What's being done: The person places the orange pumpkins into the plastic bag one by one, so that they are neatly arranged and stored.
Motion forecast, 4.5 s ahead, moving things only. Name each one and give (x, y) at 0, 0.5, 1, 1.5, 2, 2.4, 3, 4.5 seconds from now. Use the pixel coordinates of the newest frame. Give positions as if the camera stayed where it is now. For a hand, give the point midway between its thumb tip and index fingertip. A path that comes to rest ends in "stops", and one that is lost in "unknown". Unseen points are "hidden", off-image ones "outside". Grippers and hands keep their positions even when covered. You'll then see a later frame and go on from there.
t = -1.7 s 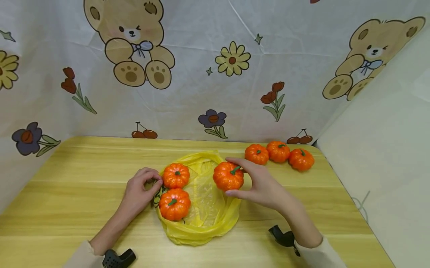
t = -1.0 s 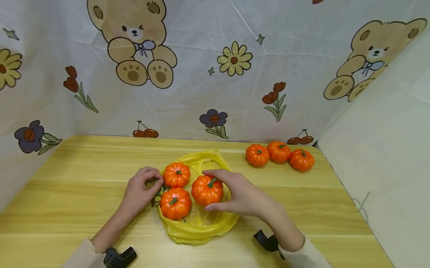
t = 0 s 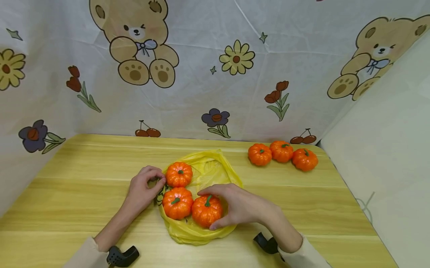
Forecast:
right hand: (206, 212) (206, 210) (207, 209) (210, 200) (243, 162) (284, 150) (315, 149) (310, 162)

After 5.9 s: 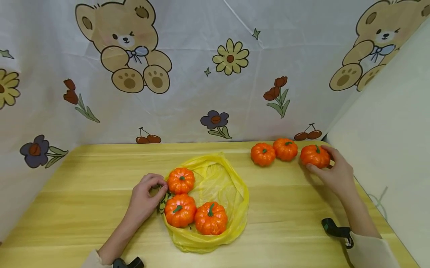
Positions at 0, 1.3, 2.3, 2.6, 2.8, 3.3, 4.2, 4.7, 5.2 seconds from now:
orange pumpkin: (315, 157) (309, 148) (278, 154) (270, 155) (264, 155) (252, 159) (223, 170) (214, 173) (210, 183)
right hand: (319, 155) (313, 146) (280, 153) (273, 154) (268, 155) (254, 159) (225, 169) (216, 173) (211, 182)

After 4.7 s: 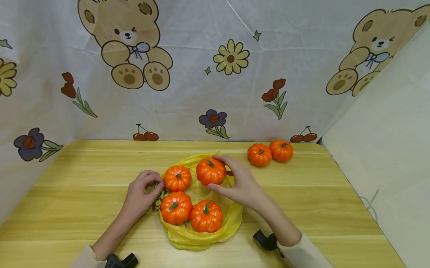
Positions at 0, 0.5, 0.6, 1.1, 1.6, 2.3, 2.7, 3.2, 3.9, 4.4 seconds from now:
orange pumpkin: (211, 172) (207, 182) (206, 182) (204, 187) stops
right hand: (213, 172) (208, 181) (208, 182) (207, 181) (206, 184) (215, 173) (228, 163) (252, 150) (272, 144) (289, 142)

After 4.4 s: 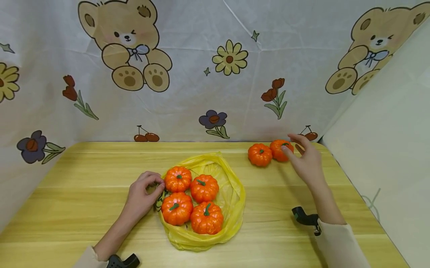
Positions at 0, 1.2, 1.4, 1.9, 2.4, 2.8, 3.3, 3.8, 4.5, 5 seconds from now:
orange pumpkin: (282, 150) (282, 151) (281, 152) (279, 153) (278, 155) (279, 155) (279, 156) (284, 148) (265, 145) (236, 148)
right hand: (289, 141) (289, 149) (288, 151) (287, 152) (283, 153) (284, 154) (285, 154) (288, 145) (270, 142) (240, 146)

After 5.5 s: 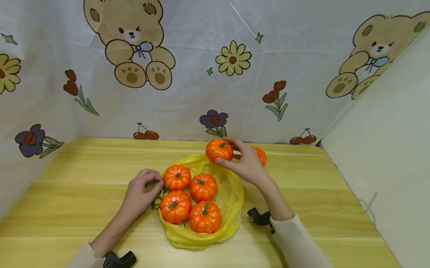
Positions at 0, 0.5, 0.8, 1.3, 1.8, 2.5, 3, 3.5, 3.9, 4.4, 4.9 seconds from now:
orange pumpkin: (219, 152) (208, 150) (207, 155) (206, 160) (207, 162) (206, 163) stops
right hand: (222, 149) (211, 148) (209, 152) (209, 159) (209, 156) (207, 158) (207, 160) (211, 163) stops

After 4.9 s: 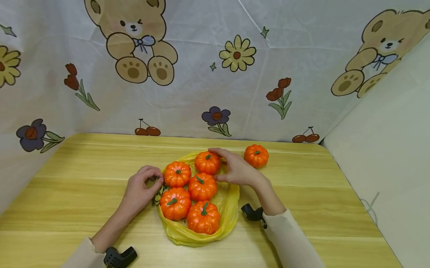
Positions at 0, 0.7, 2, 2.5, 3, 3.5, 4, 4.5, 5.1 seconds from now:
orange pumpkin: (256, 156) (256, 156) (256, 156) (256, 155) (255, 156) (251, 158) (253, 160) (242, 163) (230, 177)
right hand: (214, 164) (220, 162) (256, 149) (257, 154) (257, 156) (254, 158) (255, 160) (243, 165) (232, 178)

